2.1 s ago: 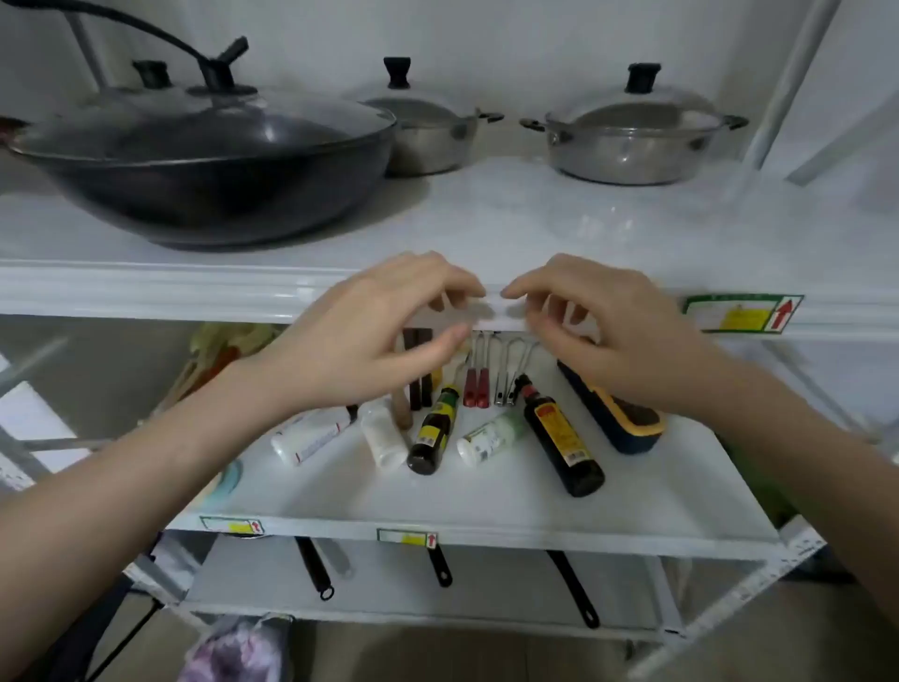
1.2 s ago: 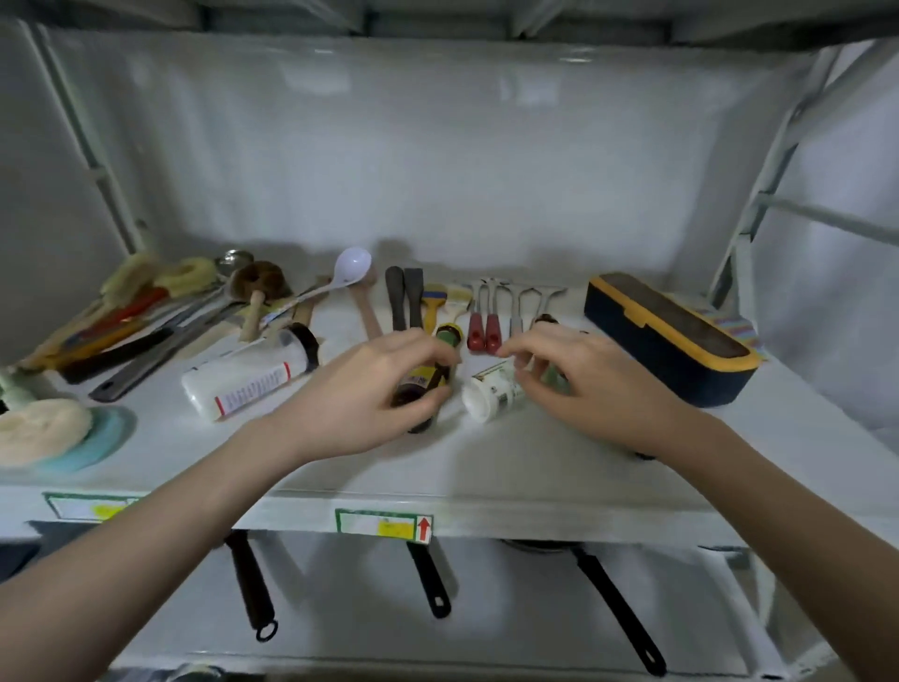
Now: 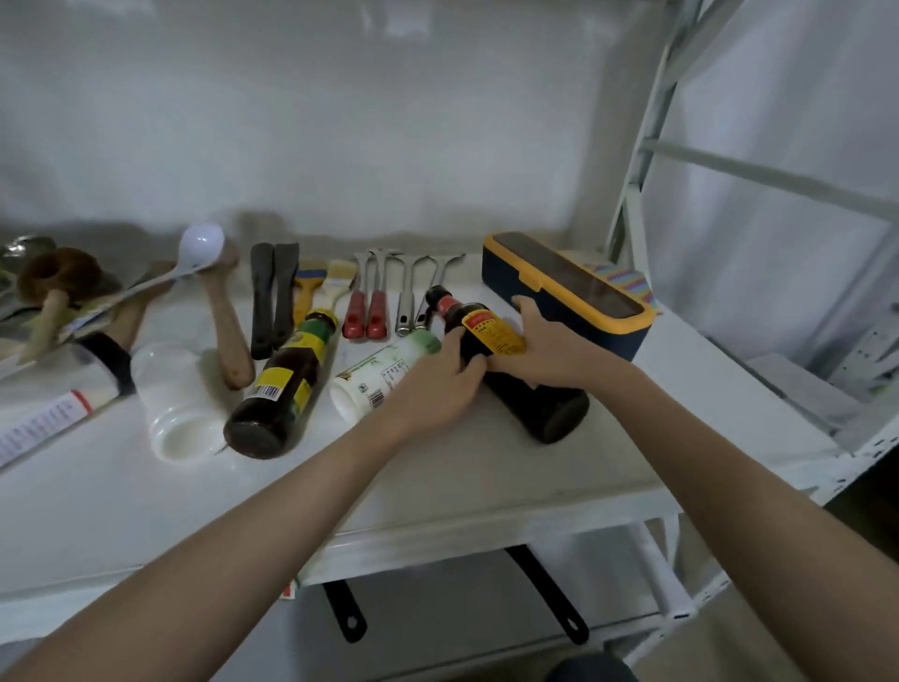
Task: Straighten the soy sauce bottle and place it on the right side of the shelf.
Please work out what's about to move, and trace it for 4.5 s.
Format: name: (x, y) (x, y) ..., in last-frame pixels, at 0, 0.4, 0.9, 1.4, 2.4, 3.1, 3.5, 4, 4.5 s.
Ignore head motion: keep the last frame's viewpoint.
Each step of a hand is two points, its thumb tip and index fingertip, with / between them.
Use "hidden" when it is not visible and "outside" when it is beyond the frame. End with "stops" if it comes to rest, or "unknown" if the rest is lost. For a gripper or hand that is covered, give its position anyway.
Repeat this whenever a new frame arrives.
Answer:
large soy sauce bottle: (511, 366) (502, 363) (511, 299) (539, 297) (537, 295) (536, 290) (538, 285) (534, 270) (535, 271)
left hand: (483, 353)/(472, 323) (504, 338)/(475, 305) (531, 313)/(497, 257) (541, 347)/(520, 244) (553, 304)/(520, 227) (551, 296)/(530, 225) (554, 306)/(530, 219) (552, 289)/(522, 202) (509, 293)/(478, 213)
right hand: (479, 360)/(509, 294) (479, 365)/(492, 307) (481, 332)/(550, 253) (502, 351)/(554, 261) (501, 365)/(528, 286) (507, 376)/(534, 294) (510, 368)/(535, 297) (510, 346)/(538, 284) (527, 324)/(575, 262)

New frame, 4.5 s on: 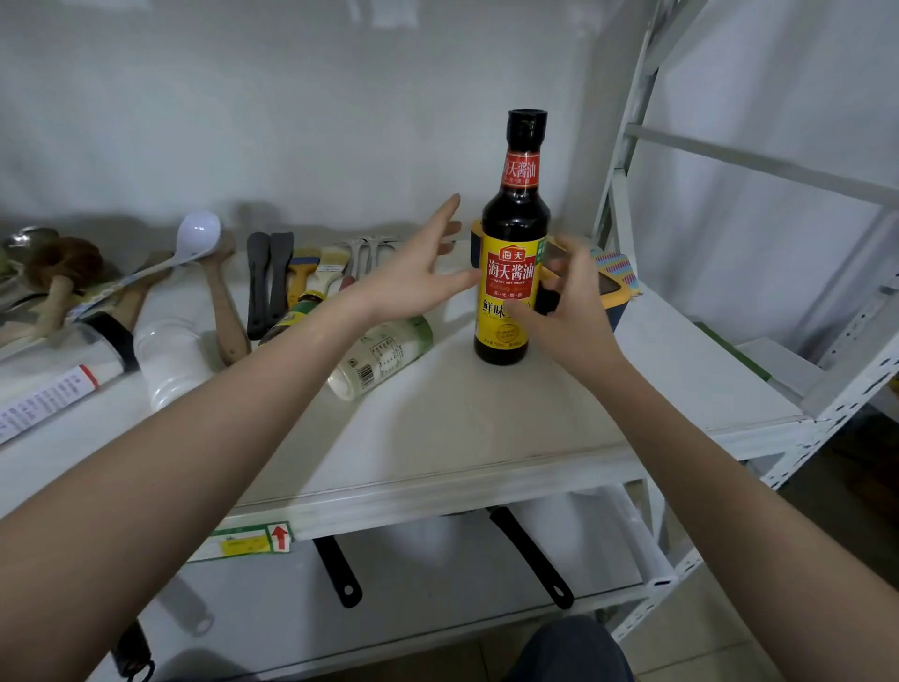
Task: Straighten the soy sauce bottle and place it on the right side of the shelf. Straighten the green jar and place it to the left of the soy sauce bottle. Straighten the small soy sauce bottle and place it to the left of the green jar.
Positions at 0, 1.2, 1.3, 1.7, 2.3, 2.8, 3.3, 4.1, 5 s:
green and white jar: (381, 357) (375, 331) (372, 334) (371, 338) (386, 339) (391, 337) (395, 326) (396, 314) (354, 306)
small yellow-capped sauce bottle: (291, 318) (291, 318) (291, 318) (291, 318) (291, 318) (291, 318) (291, 318) (291, 318) (270, 363)
left hand: (485, 269)/(457, 194) (412, 339)/(380, 268) (409, 338)/(379, 265) (402, 330)/(380, 264) (378, 302)/(416, 292) (412, 308)/(416, 282) (399, 298)/(418, 274) (367, 279)/(385, 246) (311, 340)/(279, 312)
right hand: (505, 299)/(550, 240) (412, 321)/(415, 276) (405, 319)/(400, 270) (390, 354)/(420, 276) (387, 364)/(411, 323) (378, 375)/(415, 328) (397, 360)/(417, 317) (394, 329)/(421, 268) (310, 354)/(311, 334)

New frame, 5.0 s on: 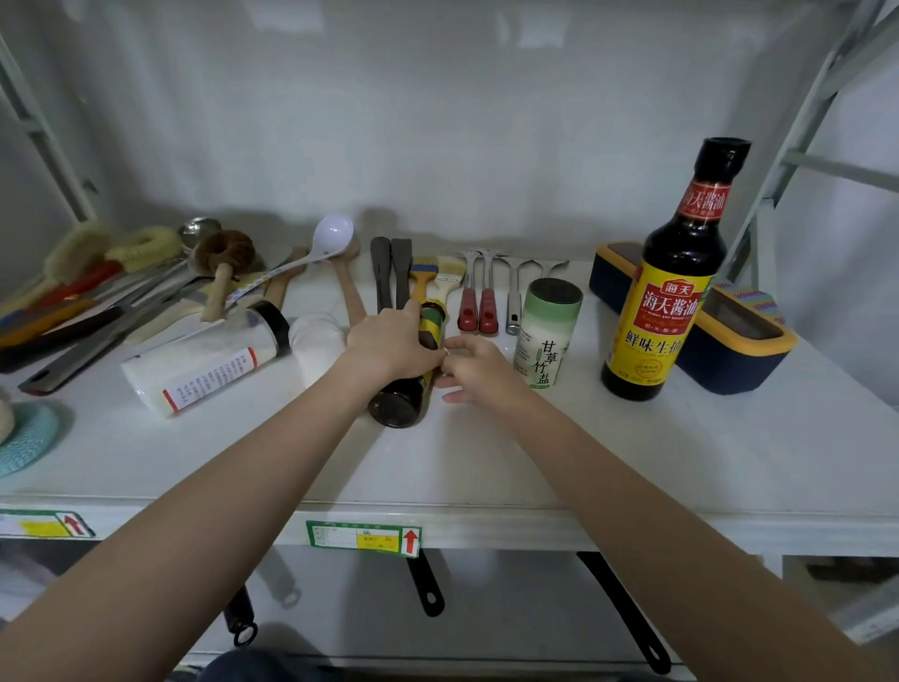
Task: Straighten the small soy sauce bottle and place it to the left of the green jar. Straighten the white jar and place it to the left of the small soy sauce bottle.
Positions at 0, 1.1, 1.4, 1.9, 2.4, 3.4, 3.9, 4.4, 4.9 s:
small yellow-capped sauce bottle: (413, 368) (441, 306) (442, 308) (451, 309) (451, 310) (455, 300) (456, 300) (447, 299) (447, 299)
white jar with orange label: (319, 347) (319, 347) (319, 347) (319, 347) (319, 347) (319, 347) (319, 347) (319, 347) (310, 373)
left hand: (444, 349)/(414, 318) (458, 331)/(442, 256) (466, 261)/(434, 173) (468, 263)/(455, 190) (470, 242)/(470, 214) (476, 236)/(468, 207) (444, 179)/(455, 181) (321, 295)/(327, 305) (316, 340)/(297, 326)
right hand: (444, 363)/(441, 342) (433, 360)/(447, 311) (432, 364)/(437, 301) (414, 368)/(447, 308) (415, 366)/(450, 311) (444, 355)/(459, 302) (455, 325)/(476, 262) (367, 342)/(375, 307) (309, 356)/(334, 334)

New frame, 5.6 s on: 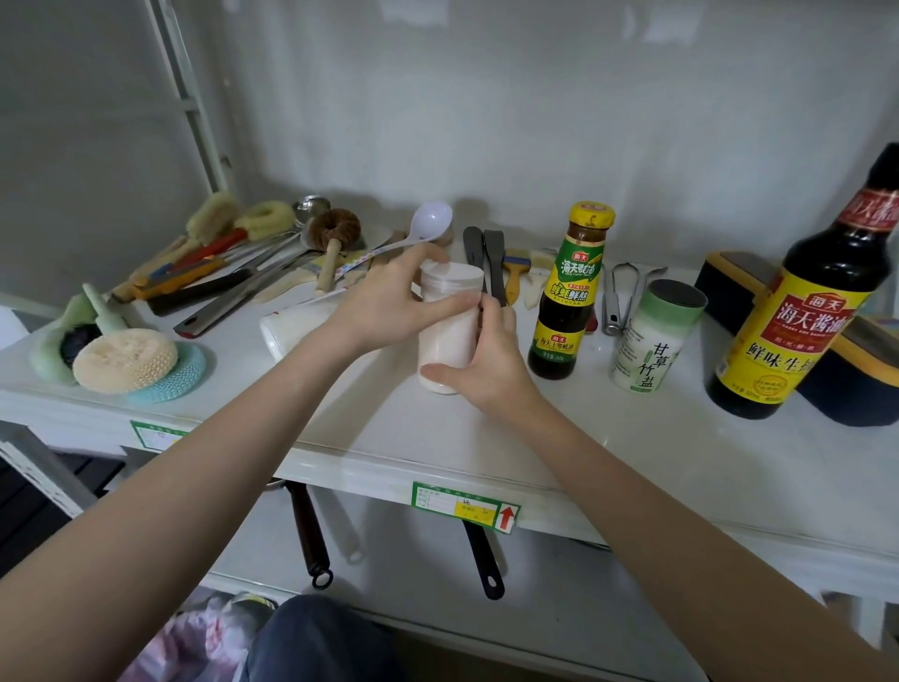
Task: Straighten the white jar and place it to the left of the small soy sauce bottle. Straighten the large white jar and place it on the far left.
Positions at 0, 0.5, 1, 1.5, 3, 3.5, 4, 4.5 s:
white jar with orange label: (448, 328) (445, 330) (449, 328) (450, 322) (453, 312) (453, 313) (444, 306) (444, 306)
large white jar with black lid: (295, 328) (295, 328) (295, 328) (295, 328) (295, 328) (295, 328) (295, 328) (320, 317)
left hand: (481, 296)/(451, 269) (462, 311)/(457, 271) (455, 301)/(473, 276) (454, 293)/(475, 272) (461, 285)/(473, 262) (448, 286)/(461, 253) (357, 316)/(350, 262) (344, 348)/(319, 273)
right hand: (422, 367)/(464, 297) (428, 362)/(460, 294) (434, 365)/(462, 295) (434, 368)/(461, 308) (433, 361)/(466, 329) (440, 348)/(481, 299) (395, 311)/(402, 279) (356, 338)/(370, 310)

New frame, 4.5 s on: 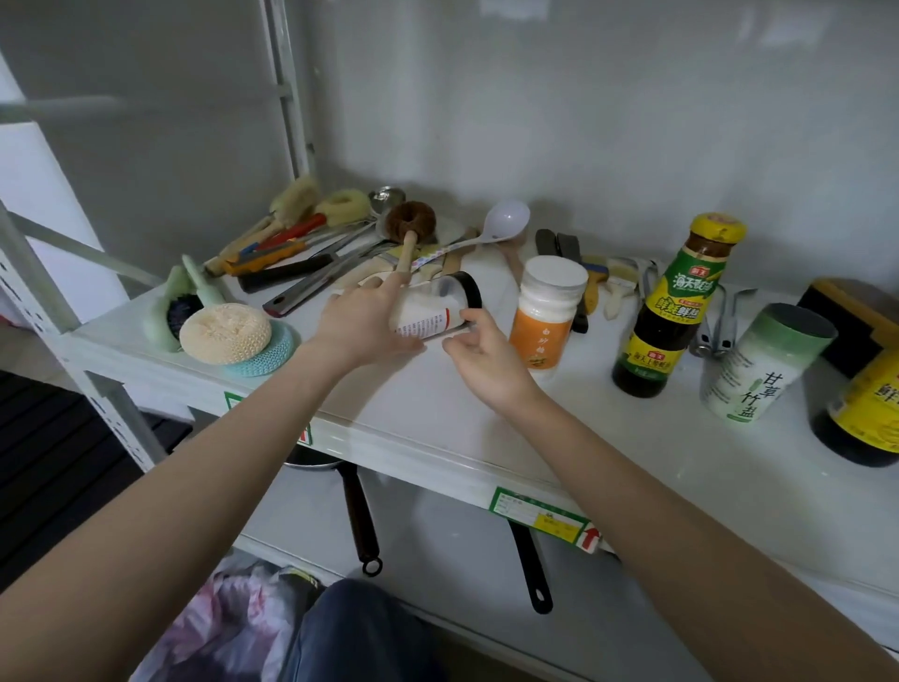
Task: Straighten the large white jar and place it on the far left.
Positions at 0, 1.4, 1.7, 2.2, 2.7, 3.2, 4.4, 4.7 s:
large white jar with black lid: (417, 309) (434, 290) (435, 294) (440, 291) (449, 290) stops
left hand: (426, 342)/(407, 265) (441, 263)/(412, 205) (473, 258)/(453, 219) (461, 255)/(463, 204) (465, 299)/(447, 260) (461, 295)/(445, 256) (470, 346)/(434, 292) (471, 348)/(432, 290)
right hand: (445, 334)/(456, 306) (422, 348)/(452, 289) (416, 353)/(451, 304) (417, 353)/(446, 301) (421, 346)/(456, 307) (422, 341)/(453, 308) (511, 350)/(550, 314) (510, 355)/(551, 315)

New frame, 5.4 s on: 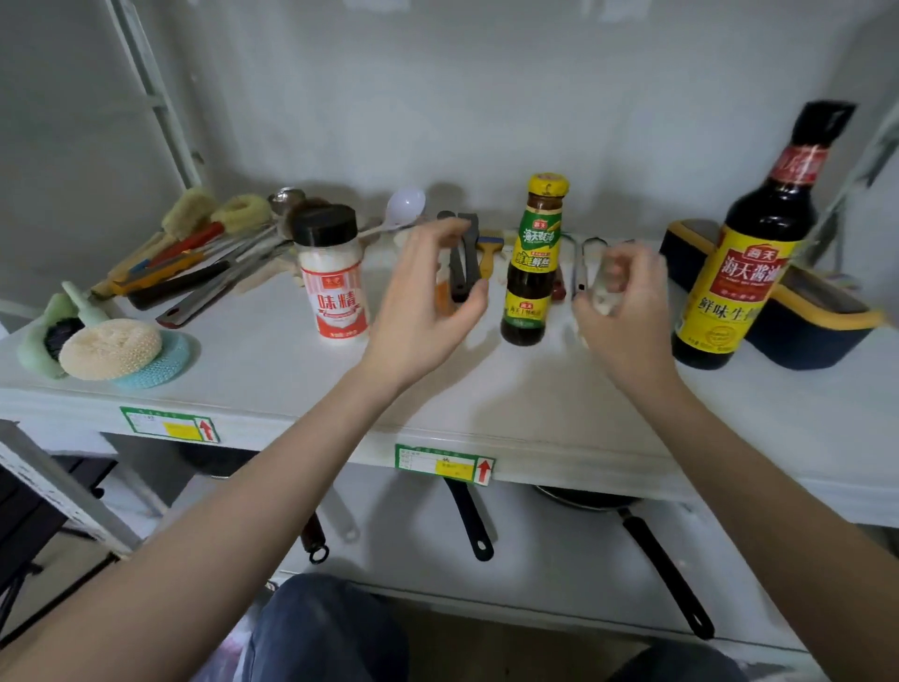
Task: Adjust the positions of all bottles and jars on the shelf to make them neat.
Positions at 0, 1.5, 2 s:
green and white jar: (605, 293) (619, 300) (631, 304)
small yellow-capped sauce bottle: (534, 260) (539, 262) (553, 264)
left hand: (479, 279)/(461, 226) (557, 344)/(515, 285) (544, 261)/(507, 193)
right hand: (578, 294)/(600, 258) (592, 337)/(626, 304) (655, 286)/(710, 225)

